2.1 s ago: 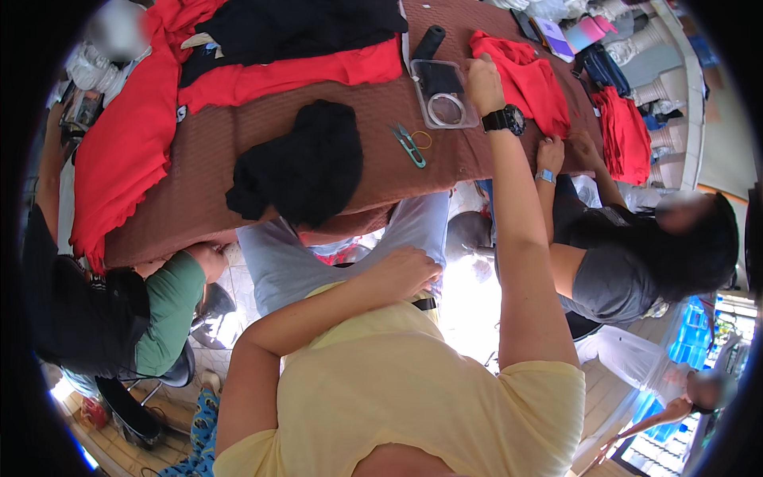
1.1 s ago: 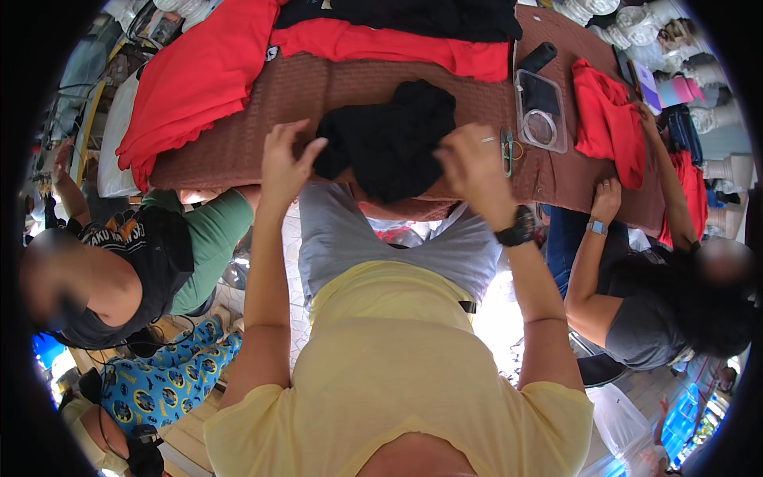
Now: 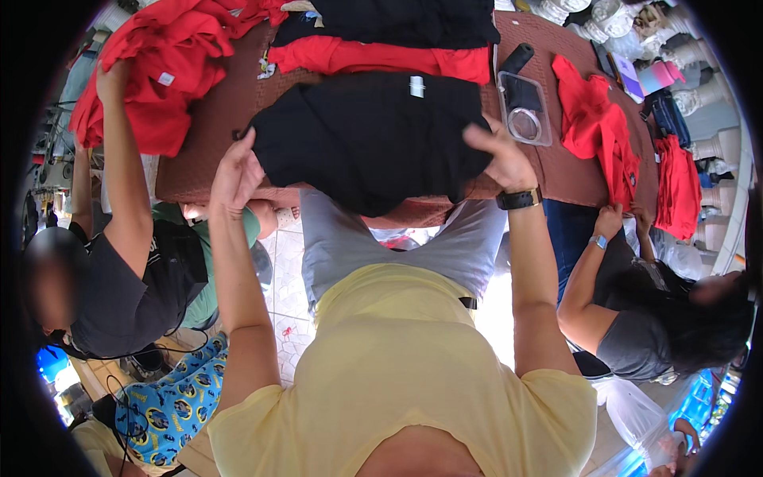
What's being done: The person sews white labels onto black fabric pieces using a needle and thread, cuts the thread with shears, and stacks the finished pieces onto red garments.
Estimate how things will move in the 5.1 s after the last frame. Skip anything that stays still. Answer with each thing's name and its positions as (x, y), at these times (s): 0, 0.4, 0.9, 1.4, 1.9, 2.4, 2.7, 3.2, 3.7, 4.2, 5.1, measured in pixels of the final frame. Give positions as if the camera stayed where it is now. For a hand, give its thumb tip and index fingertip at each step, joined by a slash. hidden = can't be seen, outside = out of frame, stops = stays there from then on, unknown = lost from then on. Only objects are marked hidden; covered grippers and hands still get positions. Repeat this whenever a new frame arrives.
black fabric piece: (370, 137) (382, 158) (359, 75) (391, 88) (371, 81) (374, 134) stops
small white label: (416, 86) hidden hidden hidden hidden (418, 163) stops
left hand: (257, 132)/(271, 130) (212, 110)/(227, 97) (178, 49)/(189, 36) (224, 34)/(228, 24) (205, 101)/(212, 87) (275, 189)/(275, 168) (399, 151)/(404, 134) (408, 164)/(414, 147) (407, 166)/(415, 148) (405, 171)/(409, 158) (405, 175)/(410, 164)
right hand: (469, 129)/(454, 121) (565, 90)/(531, 87) (547, 24)/(540, 12) (549, 1)/outside (523, 79)/(507, 70) (481, 179)/(473, 169) (431, 152)/(423, 146) (424, 158)/(424, 154) (426, 164)/(427, 160) (425, 160)/(422, 155) (426, 167)/(423, 164)

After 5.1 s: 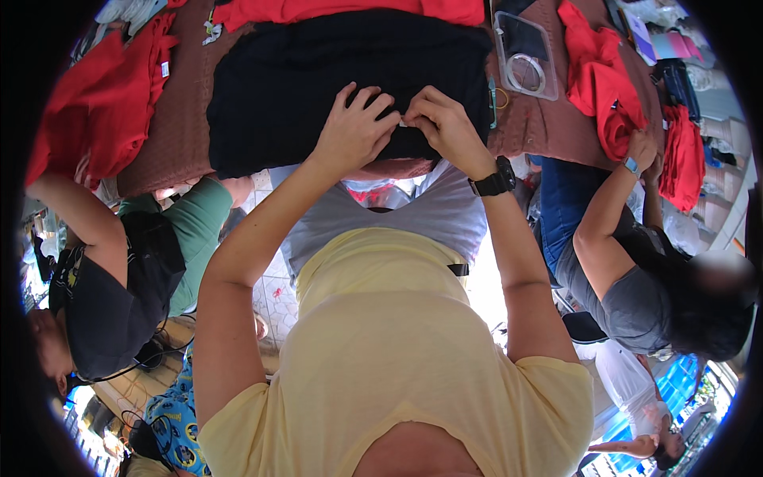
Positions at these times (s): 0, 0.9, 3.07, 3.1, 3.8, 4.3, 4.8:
black fabric piece: (348, 81) (348, 81) (251, 122) (258, 123) (347, 101) (338, 20) (396, 17)
small white label: (402, 120) (502, 49) (508, 49) stops
left hand: (389, 129)/(395, 116) (373, 114)/(379, 103) (208, 135)/(238, 114) (204, 127)/(235, 105) (170, 105)/(211, 75) (107, 60)/(102, 56) (169, 48)/(164, 30)
right hand: (414, 119)/(412, 116) (505, 45)/(525, 33) (311, 0)/outside outside outside outside (649, 23)/outside

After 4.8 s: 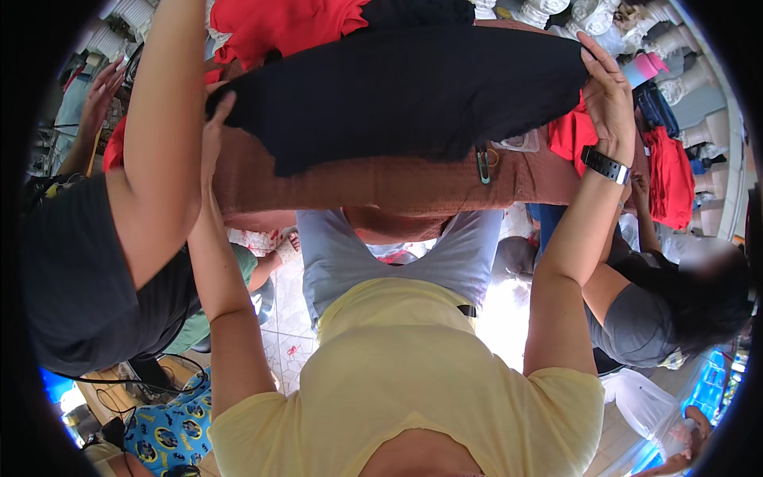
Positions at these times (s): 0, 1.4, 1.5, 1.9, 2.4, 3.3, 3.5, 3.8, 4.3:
black fabric piece: (399, 95) (356, 147) (356, 150) (349, 149) stops
red garment: (286, 26) (286, 26) (286, 26) (286, 26) (286, 26) outside outside outside (222, 8)
left hand: (232, 98)/(227, 82) (244, 209)/(245, 203) (244, 217)/(246, 212) (265, 147)/(257, 140) (287, 116)/(280, 113) outside outside outside outside
right hand: (586, 56)/(581, 35) (470, 183)/(481, 181) (475, 192)/(484, 186) (422, 150)/(423, 136) (388, 138)/(390, 118) (369, 64)/(367, 42) (360, 51)/(363, 24) (322, 41)/(345, 2) (327, 43)/(334, 16)

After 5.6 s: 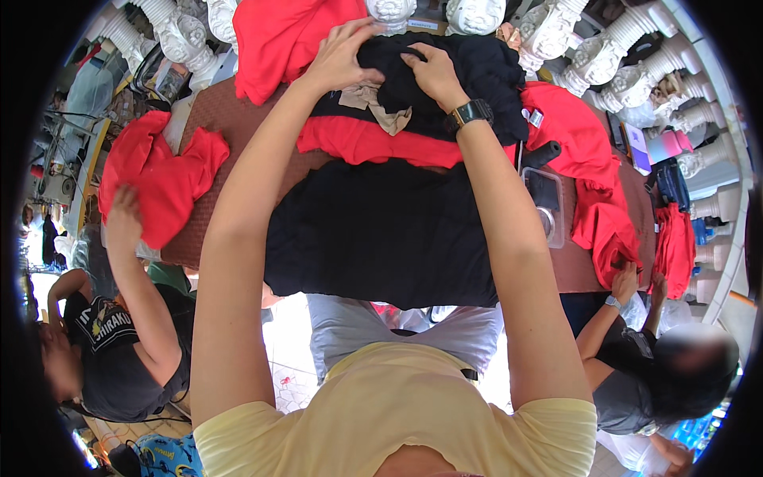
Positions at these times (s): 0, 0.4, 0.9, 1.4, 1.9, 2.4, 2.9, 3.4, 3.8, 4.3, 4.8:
black fabric piece: (381, 236) (381, 236) (381, 236) (381, 236) (381, 236) (381, 236) (381, 236) (381, 236) (395, 243) (386, 258) (444, 271)
bunch of black fabric pieces: (444, 81) (430, 60) (440, 47) (460, 47) (589, 48) (617, 264) (599, 385) (568, 386) (487, 363) (470, 340) (523, 338)
beige and blue cloth bundle: (376, 105) (376, 105) (376, 105) (379, 96) (382, 88) (369, 81) (204, 157) (265, 203) stops
left hand: (374, 67)/(379, 34) (367, 14)/(371, 0) outside (380, 85)/(365, 50) (377, 85)/(358, 53) (356, 67)/(341, 53) (198, 169)/(168, 171) (325, 266)/(311, 265) (367, 284)/(373, 274) (351, 280)/(375, 264) (356, 291)/(355, 261)
right hand: (401, 54)/(406, 48) (434, 79)/(448, 45) outside outside (556, 16)/(569, 0) (588, 203)/(599, 173) (687, 330)/(699, 303) (664, 361)/(676, 335) (510, 324)/(517, 299) (500, 313)/(502, 290) (547, 299)/(541, 271)

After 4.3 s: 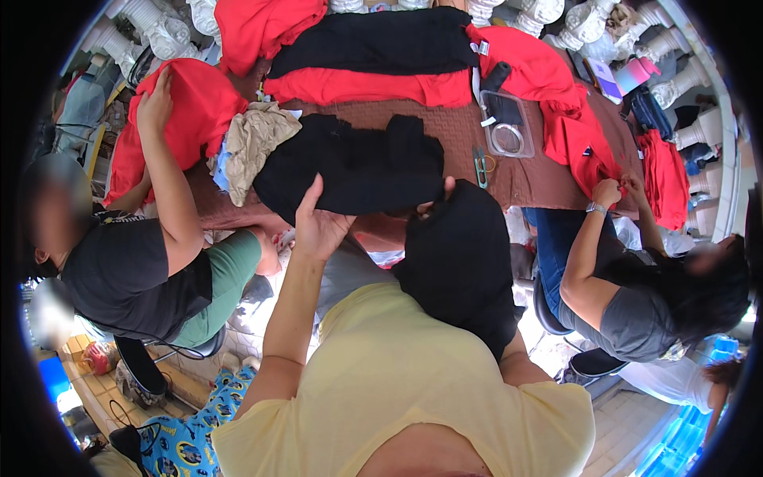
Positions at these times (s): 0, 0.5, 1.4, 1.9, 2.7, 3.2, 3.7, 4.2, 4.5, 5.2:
black fabric piece: (352, 167) (403, 166) outside (366, 45) stops
bunch of black fabric pieces: (459, 268) (510, 250) (497, 72) (447, 104) (468, 111) (452, 152) (439, 180) (473, 163) (442, 34) (345, 68)
beige and blue cloth bundle: (253, 145) (253, 145) (253, 145) (253, 145) (253, 145) (253, 145) (257, 102) (351, 32) (353, 73) (353, 73)
left hand: (319, 181)/(341, 171) (319, 177)/(321, 163) outside (314, 63)/(314, 77) (437, 28)/(433, 14) (307, 128)/(283, 92) (263, 116)/(241, 102) (368, 40)/(349, 14) outside outside
right hand: (471, 208)/(471, 191) (507, 172)/(498, 156) outside (447, 3)/(425, 4) (522, 108)/(482, 92) (512, 124)/(479, 104) (493, 111)/(459, 99) (466, 119)/(438, 97) (417, 8)/outside (388, 68)/(393, 47)

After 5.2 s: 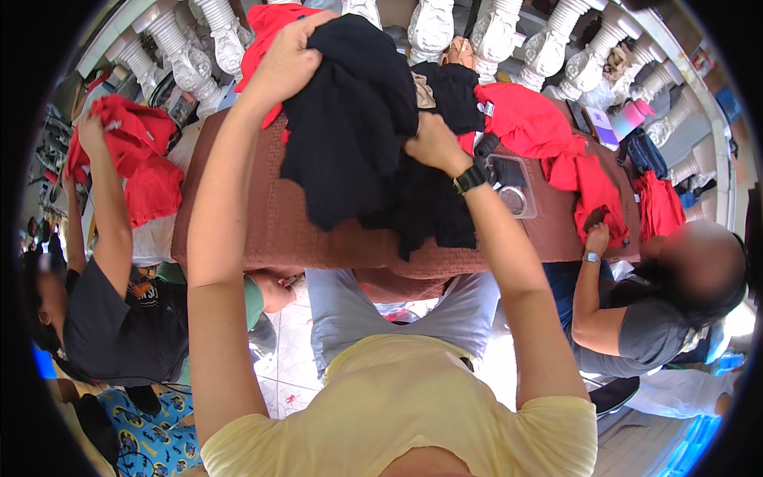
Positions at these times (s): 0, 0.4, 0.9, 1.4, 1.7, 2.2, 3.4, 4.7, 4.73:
bunch of black fabric pieces: (364, 131) (361, 21) (385, 90) (382, 103) stops
black fabric piece: hidden hidden (391, 80) (385, 84) (376, 74) (346, 30) (383, 247) (387, 244) (387, 239)
left hand: (307, 54)/(343, 18) outside (348, 135)/(352, 100) (331, 68)/(327, 71) (318, 37)/(316, 43) outside (325, 231)/(315, 209) (315, 167)/(308, 160) (316, 170)/(308, 160)
right hand: (403, 132)/(408, 109) outside (427, 114)/(424, 93) (437, 57)/(435, 59) (421, 85)/(422, 79) (405, 23)/(399, 23) (449, 185)/(441, 174) (436, 171)/(447, 167) (438, 171)/(450, 165)

